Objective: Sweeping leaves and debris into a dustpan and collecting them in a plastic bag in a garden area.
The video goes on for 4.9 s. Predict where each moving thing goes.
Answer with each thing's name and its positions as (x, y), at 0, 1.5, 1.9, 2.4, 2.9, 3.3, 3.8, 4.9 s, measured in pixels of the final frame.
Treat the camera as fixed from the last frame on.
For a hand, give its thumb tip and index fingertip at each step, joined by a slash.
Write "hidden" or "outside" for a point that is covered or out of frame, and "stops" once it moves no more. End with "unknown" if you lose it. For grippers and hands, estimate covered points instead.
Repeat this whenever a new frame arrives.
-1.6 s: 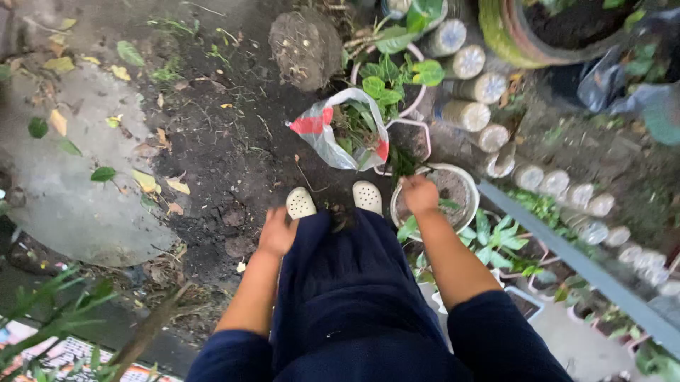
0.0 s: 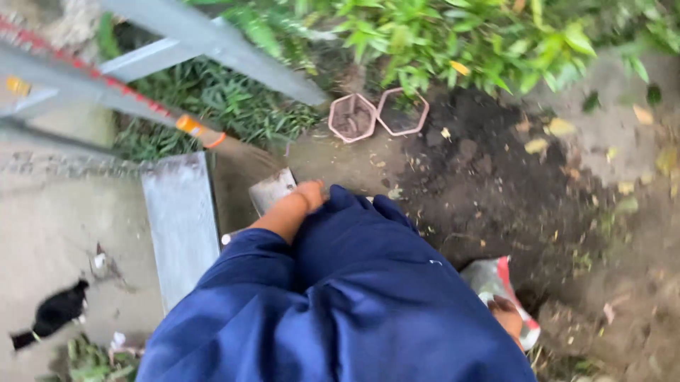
stick broom with red and orange handle: (165, 114) (100, 86) (95, 52) (226, 106) (315, 132) (443, 213) (510, 318) (657, 307)
white long-handled dustpan: (273, 193) (273, 193) (273, 193) (273, 193) (271, 191) (282, 184) (369, 176) (491, 132)
left hand: (323, 196)/(318, 186) (56, 26)/outside outside (217, 136)/(216, 118) (243, 213)/(244, 231) (252, 207)/(249, 210) (318, 187)/(319, 187) (462, 182)/(456, 171)
right hand: (491, 303)/(495, 296) (439, 239)/(446, 237) (380, 191)/(385, 185) (226, 116)/(235, 109) (340, 148)/(342, 146) (463, 245)/(465, 244) (479, 344)/(481, 334) (581, 345)/(584, 330)

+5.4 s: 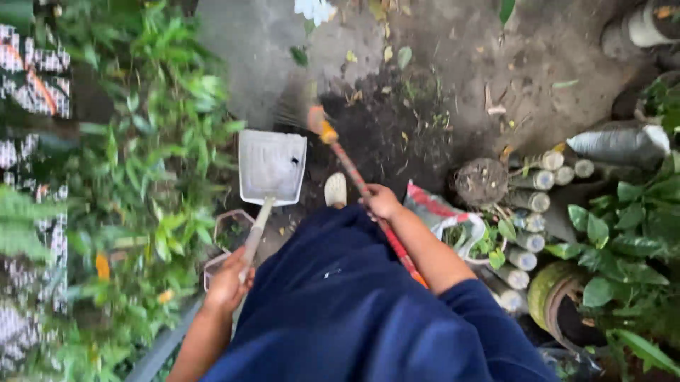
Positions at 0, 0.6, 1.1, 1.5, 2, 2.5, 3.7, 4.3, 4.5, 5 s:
stick broom with red and orange handle: (348, 167) (366, 146) (378, 114) (393, 95) (454, 64) (406, 60) (431, 80) (431, 26) (362, 57) (465, 36)
white long-handled dustpan: (272, 170) (269, 136) (266, 124) (272, 112) (284, 100) (290, 98) (306, 74) (284, 92) (279, 90) (287, 67)
left hand: (243, 257)/(244, 247) (244, 235)/(241, 224) (251, 212)/(255, 205) (258, 203)/(257, 198) (275, 193)/(270, 188) (275, 180)/(273, 174) (286, 152)/(282, 146) (275, 167)/(273, 162) (270, 165)/(268, 160) (262, 147)/(261, 144)
right hand: (359, 200)/(356, 190) (406, 204)/(404, 184) (431, 166)/(427, 144) (461, 160)/(452, 132) (484, 130)/(480, 109) (430, 91)/(422, 86) (482, 139)/(475, 120) (470, 94)/(465, 65) (402, 93)/(390, 81) (487, 89)/(480, 73)

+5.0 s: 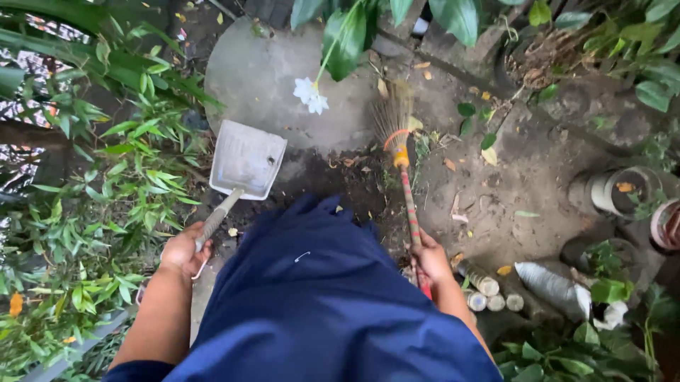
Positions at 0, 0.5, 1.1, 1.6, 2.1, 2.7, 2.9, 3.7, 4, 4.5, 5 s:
stick broom with red and orange handle: (407, 189) (317, 133) (299, 48) (334, 70) (400, 125) (402, 157) (388, 155) (428, 189) (433, 179) (434, 132) (429, 71)
white long-handled dustpan: (248, 162) (233, 116) (208, 62) (255, 70) (304, 70) (330, 82) (335, 96) (359, 88) (360, 72) (359, 60) (375, 44)
left hand: (201, 228)/(204, 220) (186, 171)/(190, 166) (176, 113)/(183, 115) (209, 110)/(214, 109) (242, 108)/(248, 105) (262, 110)/(268, 105) (281, 109)/(283, 111) (304, 90)/(309, 88) (302, 77)/(305, 77) (310, 54)/(311, 59) (332, 37)/(334, 41)
right hand: (409, 244)/(411, 223) (343, 191)/(343, 169) (310, 91)/(311, 87) (339, 116)/(345, 112) (380, 187)/(388, 173) (375, 219)/(388, 204) (375, 213)/(380, 200) (400, 221)/(407, 215) (397, 225)/(404, 215) (409, 159)/(410, 155) (398, 110)/(405, 107)

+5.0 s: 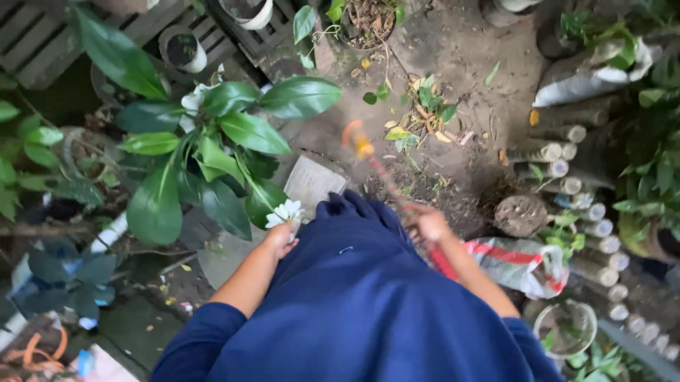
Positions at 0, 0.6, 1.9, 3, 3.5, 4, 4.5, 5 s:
stick broom with red and orange handle: (380, 172) (403, 153) (447, 160) (448, 204) (500, 200) (520, 191) (496, 178) (433, 170)
white long-handled dustpan: (313, 186) (341, 145) (347, 117) (355, 112) (378, 113) (394, 112) (397, 109) (389, 107)
pile of leaves and debris: (425, 112) (425, 112) (425, 112) (425, 112) (425, 112) (425, 112) (425, 112) (449, 81)
left hand: (294, 225)/(296, 222) (314, 182)/(315, 186) (318, 141)/(318, 143) (322, 128)/(323, 129) (352, 120)/(350, 122) (370, 118)/(368, 120) stops
right hand: (408, 222)/(402, 208) (418, 185)/(415, 176) (456, 207)/(450, 199) (438, 273)/(449, 256) (466, 230)/(473, 226) (487, 237)/(502, 223) (478, 248)/(493, 224) (435, 225)/(422, 230)

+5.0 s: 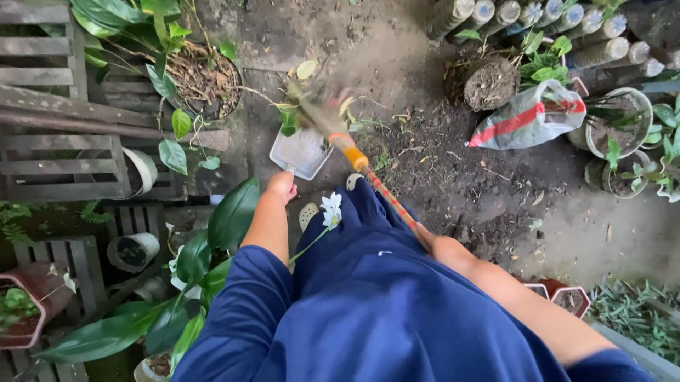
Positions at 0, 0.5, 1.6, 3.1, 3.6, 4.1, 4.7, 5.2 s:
stick broom with red and orange handle: (380, 189) (430, 189) (369, 228) (330, 206) (328, 237) (350, 194) (372, 224) (362, 236)
white long-handled dustpan: (302, 150) (302, 162) (290, 190) (270, 196) (270, 209) (274, 195) (279, 195) (287, 174)
pile of leaves and debris: (317, 110) (296, 153) (293, 180) (278, 180) (279, 197) (282, 176) (286, 181) (291, 160)
left hand: (293, 172)/(294, 175) (283, 193)/(284, 194) (276, 225)/(277, 226) (263, 217)/(264, 219) (270, 225)/(267, 225) (263, 221)/(262, 223) (267, 220)/(266, 219) (277, 212)/(276, 213)
right hand: (424, 238)/(419, 244) (455, 278)/(456, 240) (419, 309)/(414, 273) (409, 273)/(382, 235) (383, 275)/(388, 275) (393, 264)/(388, 236) (405, 285)/(404, 281) (397, 336)/(406, 303)

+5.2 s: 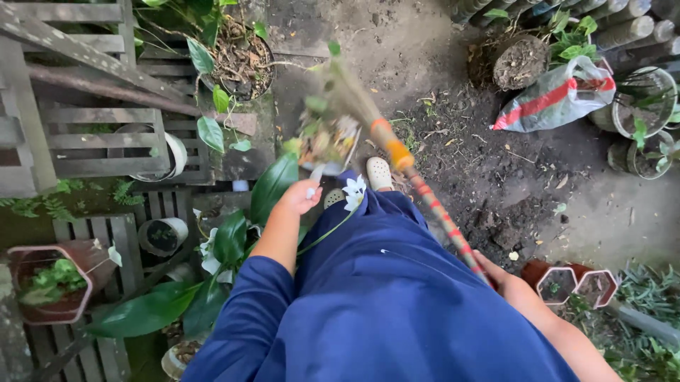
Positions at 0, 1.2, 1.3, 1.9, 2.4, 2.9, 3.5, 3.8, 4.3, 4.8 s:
stick broom with red and orange handle: (423, 191) outside outside outside outside outside outside outside outside outside
white long-handled dustpan: (328, 143) (358, 17) (349, 11) outside outside outside outside outside outside outside
pile of leaves and debris: (322, 138) (355, 16) (346, 11) outside outside outside outside outside outside outside
left hand: (318, 183)/(317, 184) (352, 61)/(351, 61) (346, 50)/(345, 51) (314, 32)/(312, 33) (317, 32)/(314, 31) (320, 33)/(318, 35) (331, 28)/(331, 30) (332, 40)/(332, 45) (324, 37)/(323, 38) (322, 43)/(321, 45)
right hand: (469, 285)/(471, 256) (533, 48)/(534, 29) (501, 43)/(506, 25) (468, 17)/(469, 16) outside outside outside outside outside outside

